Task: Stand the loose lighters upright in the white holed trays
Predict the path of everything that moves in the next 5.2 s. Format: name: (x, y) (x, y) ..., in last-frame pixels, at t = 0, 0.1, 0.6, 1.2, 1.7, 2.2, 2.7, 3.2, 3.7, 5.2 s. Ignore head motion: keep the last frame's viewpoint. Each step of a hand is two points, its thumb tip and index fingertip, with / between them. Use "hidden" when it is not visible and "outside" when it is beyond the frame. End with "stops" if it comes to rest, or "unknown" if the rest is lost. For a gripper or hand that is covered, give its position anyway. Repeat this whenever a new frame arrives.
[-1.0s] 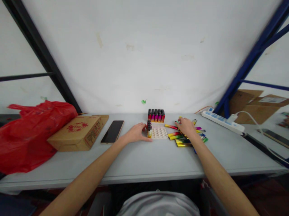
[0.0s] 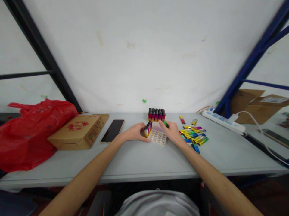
green and gold lighter: (166, 124) (166, 125) (161, 123) (156, 126) (154, 126) (154, 127) (154, 127) (154, 127) (154, 127) hidden
red and gold lighter: (172, 126) (172, 126) (172, 126) (172, 126) (172, 126) (171, 123) (172, 124) (168, 124) (167, 124) (154, 128)
right hand: (160, 121)/(165, 129) (160, 122)/(165, 130) (158, 123)/(159, 127) (155, 125)/(158, 129) (155, 126)/(156, 127) (172, 124)/(173, 124) (172, 114)/(170, 119) (161, 121)/(168, 129) (162, 122)/(166, 129) (164, 121)/(166, 125)

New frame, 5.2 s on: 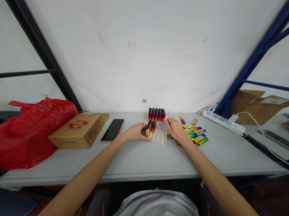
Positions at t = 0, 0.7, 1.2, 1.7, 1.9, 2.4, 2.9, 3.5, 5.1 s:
red and gold lighter: (182, 120) (171, 121) (166, 121) (165, 124) (166, 125) (165, 125) (161, 129) (153, 130) (153, 130)
right hand: (164, 121)/(165, 125) (173, 123)/(170, 121) (168, 116)/(165, 119) (161, 121)/(163, 127) (159, 123)/(164, 131) (160, 123)/(162, 129) (158, 124)/(161, 129) (151, 132)/(155, 134) (199, 129)/(198, 127)

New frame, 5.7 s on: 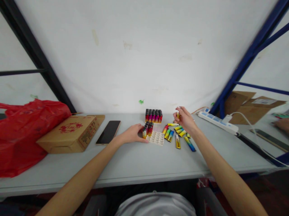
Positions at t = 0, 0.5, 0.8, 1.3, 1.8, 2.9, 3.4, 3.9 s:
silver and gold lighter: (178, 113) (160, 128) (160, 128) (160, 127) (159, 126) (150, 134) stops
right hand: (177, 108)/(177, 110) (158, 121)/(161, 131) (158, 123)/(162, 132) (159, 123)/(163, 132) (160, 119)/(157, 130) (150, 133)/(155, 134) (160, 124)/(162, 129) unknown

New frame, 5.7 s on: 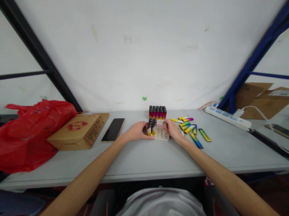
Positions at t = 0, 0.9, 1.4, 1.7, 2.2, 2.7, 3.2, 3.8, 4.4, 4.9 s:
silver and gold lighter: (165, 125) (165, 123) (159, 130) (154, 132) (152, 132) stops
blue and gold lighter: (197, 141) (197, 141) (197, 141) (197, 141) (197, 141) (197, 141) (197, 141) (199, 140) (169, 108) (166, 117)
right hand: (163, 119)/(167, 129) (165, 115)/(161, 127) (158, 124)/(161, 128) (154, 130)/(158, 132) (151, 134)/(159, 136) (189, 113)/(188, 115) (201, 133)/(203, 130) (197, 140)/(197, 139) (167, 108)/(168, 110) (161, 115)/(164, 122)

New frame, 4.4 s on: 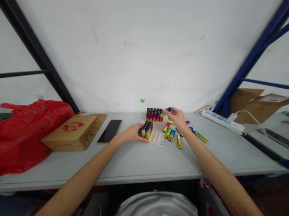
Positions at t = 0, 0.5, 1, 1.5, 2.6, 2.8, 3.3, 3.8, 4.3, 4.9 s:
blue and gold lighter: (166, 112) (163, 120) (163, 125) (158, 127) (155, 128) stops
green and gold lighter: hidden hidden hidden hidden hidden hidden (181, 127) (181, 127) (181, 124) (172, 114)
right hand: (164, 111)/(165, 113) (159, 117)/(161, 125) (157, 123)/(162, 130) (155, 123)/(161, 129) (182, 119)/(181, 120) (179, 123)/(179, 122) (187, 125)/(184, 125) (191, 127)/(190, 125) (175, 128)/(180, 121) (167, 110)/(169, 104)

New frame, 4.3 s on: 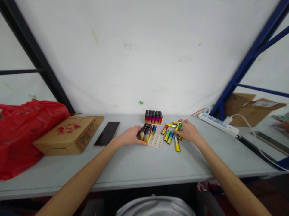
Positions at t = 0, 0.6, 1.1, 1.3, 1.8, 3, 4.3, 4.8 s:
green and gold lighter: (179, 127) (171, 117) (167, 125) (165, 129) (164, 125) (157, 132) (153, 132) (153, 132)
right hand: (173, 130)/(178, 123) (166, 113)/(167, 106) (160, 119)/(161, 125) (161, 122)/(160, 125) (162, 118)/(164, 129) (155, 127)/(158, 129) (173, 121)/(173, 117) (174, 127)/(173, 126)

